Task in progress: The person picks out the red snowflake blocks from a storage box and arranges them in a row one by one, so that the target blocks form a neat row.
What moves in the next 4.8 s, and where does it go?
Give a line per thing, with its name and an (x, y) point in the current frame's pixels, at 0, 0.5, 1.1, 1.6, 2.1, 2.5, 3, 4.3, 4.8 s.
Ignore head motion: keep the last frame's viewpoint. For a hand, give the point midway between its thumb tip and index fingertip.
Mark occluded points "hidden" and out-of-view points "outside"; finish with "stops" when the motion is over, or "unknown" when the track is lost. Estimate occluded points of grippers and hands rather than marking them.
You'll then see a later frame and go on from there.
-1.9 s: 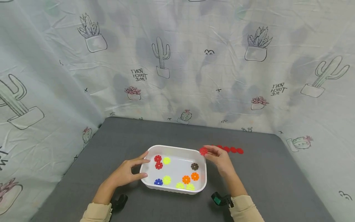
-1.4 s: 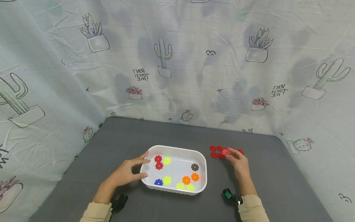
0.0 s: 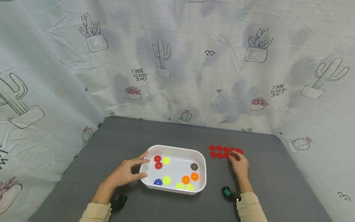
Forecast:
right hand: (231, 155) (231, 153) (212, 150) (185, 150) (161, 154) (156, 160) (156, 166) (154, 170) (153, 170)

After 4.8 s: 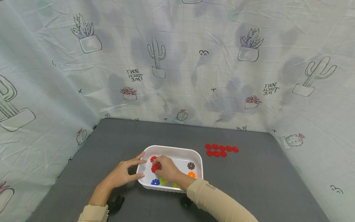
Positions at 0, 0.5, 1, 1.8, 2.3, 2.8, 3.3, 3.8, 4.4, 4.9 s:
red snowflake block: (155, 168) (156, 165) (167, 159) (209, 150) (229, 150) (231, 154) (231, 155) (229, 155) stops
right hand: (150, 171) (154, 166) (166, 160) (210, 149) (229, 151) (232, 154) (233, 155) (225, 151) (192, 147) (162, 148)

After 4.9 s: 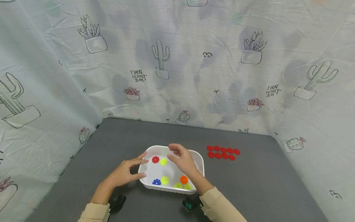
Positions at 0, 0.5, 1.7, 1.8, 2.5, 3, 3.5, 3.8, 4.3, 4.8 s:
red snowflake block: (155, 159) (155, 159) (155, 162) (155, 162) (153, 164) (155, 165) (163, 162) (176, 158) (206, 152) (234, 155)
right hand: (166, 151) (154, 155) (152, 162) (153, 162) (150, 166) (151, 165) (160, 163) (173, 159) (205, 153) (235, 156)

